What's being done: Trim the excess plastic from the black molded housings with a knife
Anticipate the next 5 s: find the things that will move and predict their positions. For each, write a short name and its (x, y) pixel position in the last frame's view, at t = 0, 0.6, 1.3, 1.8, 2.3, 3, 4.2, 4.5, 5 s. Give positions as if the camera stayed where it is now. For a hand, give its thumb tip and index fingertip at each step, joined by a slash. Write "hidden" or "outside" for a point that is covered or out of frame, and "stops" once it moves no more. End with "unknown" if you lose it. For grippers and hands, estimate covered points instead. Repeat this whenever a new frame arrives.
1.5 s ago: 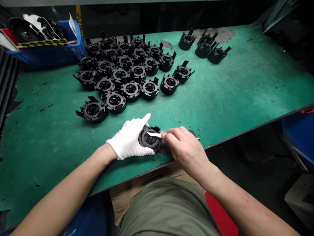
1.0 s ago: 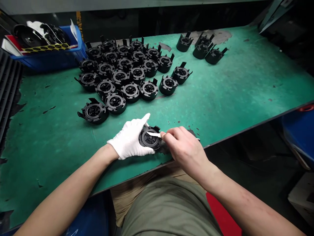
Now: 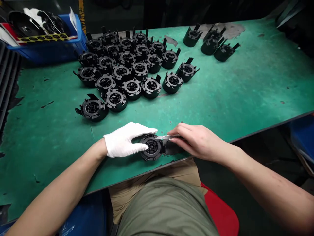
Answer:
black round molded housing: (152, 147) (151, 148) (151, 147) (149, 142) stops
slim metal trimming knife: (169, 137) (168, 141) (167, 138) (176, 137) (162, 142) (161, 140) stops
left hand: (149, 147)/(158, 132) (150, 147)/(156, 135) (150, 147)/(155, 136) (148, 145)/(145, 134) (149, 164)/(153, 128) (152, 161)/(153, 136) (149, 162)/(154, 129) (150, 162)/(155, 134) (151, 161)/(154, 136)
right hand: (174, 139)/(171, 136) (173, 143)/(172, 142) (173, 139)/(173, 139) (178, 143)/(173, 137) (165, 148)/(163, 142) (165, 146)/(164, 144) (168, 143)/(163, 140) (167, 144)/(163, 139) (166, 145)/(164, 142)

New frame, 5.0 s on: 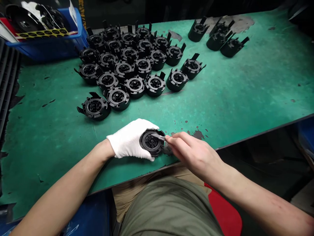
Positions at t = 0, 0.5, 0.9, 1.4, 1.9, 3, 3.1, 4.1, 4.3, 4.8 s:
black round molded housing: (152, 142) (151, 142) (151, 142) (151, 142) (151, 136) stops
slim metal trimming knife: (165, 139) (164, 139) (165, 139) (165, 139) (177, 139) (164, 135) (163, 135) (162, 135) (163, 136) (163, 139)
left hand: (155, 162)/(158, 136) (156, 161)/(154, 141) (156, 161)/(153, 142) (156, 161)/(157, 137) (160, 154)/(155, 130) (157, 151)/(156, 130) (157, 151)/(156, 130) (155, 149)/(155, 128) stops
right hand: (171, 145)/(168, 142) (170, 145)/(170, 145) (172, 143)/(171, 145) (173, 142)/(171, 145) (179, 146)/(175, 136) (169, 136)/(165, 135) (169, 136)/(166, 136) (167, 133)/(168, 135) (169, 136)/(171, 140) (168, 141)/(168, 141)

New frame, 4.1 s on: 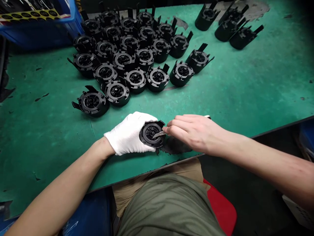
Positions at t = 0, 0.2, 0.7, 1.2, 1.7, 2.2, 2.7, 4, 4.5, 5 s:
black round molded housing: (153, 134) (152, 134) (152, 134) (152, 134) (152, 134) (153, 133) (159, 130) (158, 134) stops
slim metal trimming knife: (165, 133) (165, 135) (166, 137) (166, 141) (163, 133) (174, 134) (176, 140) (173, 130) (173, 130) (174, 132)
left hand: (156, 148)/(157, 126) (157, 147)/(158, 125) (157, 148)/(158, 125) (157, 146)/(158, 126) (155, 148)/(157, 125) (157, 154)/(151, 122) (158, 157)/(154, 116) (160, 151)/(160, 121) (161, 152)/(160, 123) (162, 152)/(160, 123)
right hand: (170, 131)/(171, 134) (172, 134)/(174, 139) (171, 139)/(171, 140) (171, 145)/(171, 148) (170, 131)/(174, 136) (178, 139)/(173, 132) (179, 148)/(172, 136) (176, 133)/(174, 128) (179, 133)/(176, 132) (175, 135)/(175, 133)

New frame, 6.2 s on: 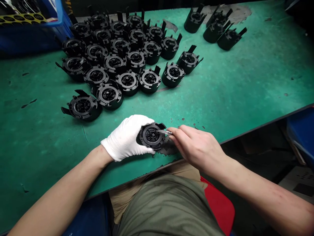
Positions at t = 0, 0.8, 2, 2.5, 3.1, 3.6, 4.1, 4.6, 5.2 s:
black round molded housing: (153, 136) (152, 136) (152, 137) (151, 136) (147, 131) stops
slim metal trimming knife: (169, 132) (174, 137) (168, 136) (166, 138) (172, 139) (166, 125) (162, 127) (162, 128) (174, 129)
left hand: (156, 154)/(154, 126) (152, 152)/(149, 130) (152, 152)/(146, 130) (151, 154)/(143, 132) (154, 148)/(137, 132) (152, 154)/(150, 114) stops
right hand: (171, 137)/(171, 134) (176, 143)/(172, 135) (174, 141)/(176, 147) (180, 142)/(175, 147) (172, 146)/(169, 137) (171, 128)/(167, 125) (168, 128)/(165, 128) (169, 130)/(168, 133) (174, 137)/(170, 132)

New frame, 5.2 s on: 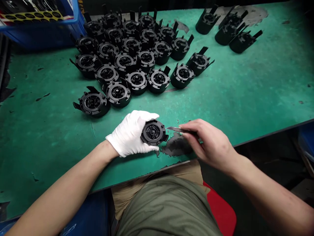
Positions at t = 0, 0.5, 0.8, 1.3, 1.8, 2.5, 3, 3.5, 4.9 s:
slim metal trimming knife: (182, 130) (176, 134) (173, 135) (173, 136) (172, 133) (173, 132) (175, 127) (168, 128) (177, 122)
left hand: (159, 151)/(157, 116) (162, 148)/(153, 123) (162, 153)/(155, 120) (165, 146)/(160, 128) (162, 145)/(160, 129) (161, 144)/(159, 131) (155, 149)/(162, 116) (156, 150)/(160, 116) (159, 154)/(149, 122)
right hand: (181, 138)/(177, 133) (179, 139)/(177, 133) (180, 139)/(176, 137) (181, 140)/(175, 139) (182, 136)/(176, 137) (182, 135)/(174, 134) (178, 130)/(174, 127) (174, 129)/(173, 130) (178, 127)/(174, 122)

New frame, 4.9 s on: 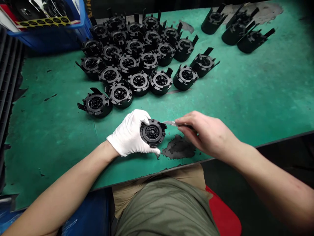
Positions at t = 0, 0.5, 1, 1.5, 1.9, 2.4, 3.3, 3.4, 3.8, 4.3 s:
slim metal trimming knife: (178, 124) (169, 135) (168, 134) (169, 130) (180, 126) (165, 127) (162, 128) (162, 128) (166, 124) (164, 124)
left hand: (159, 156)/(149, 123) (159, 154)/(148, 125) (159, 153)/(147, 126) (158, 148)/(148, 126) (146, 144)/(156, 115) (152, 148)/(159, 113) (153, 148)/(158, 117) (153, 148)/(157, 117) (154, 150)/(158, 115) (157, 155)/(157, 113)
right hand: (178, 129)/(174, 124) (176, 138)/(171, 136) (175, 136)/(168, 135) (176, 133)/(168, 132) (183, 130)/(178, 123) (173, 129)/(164, 126) (171, 130)/(165, 128) (171, 130)/(165, 129) (173, 125)/(166, 122) (171, 124)/(164, 123)

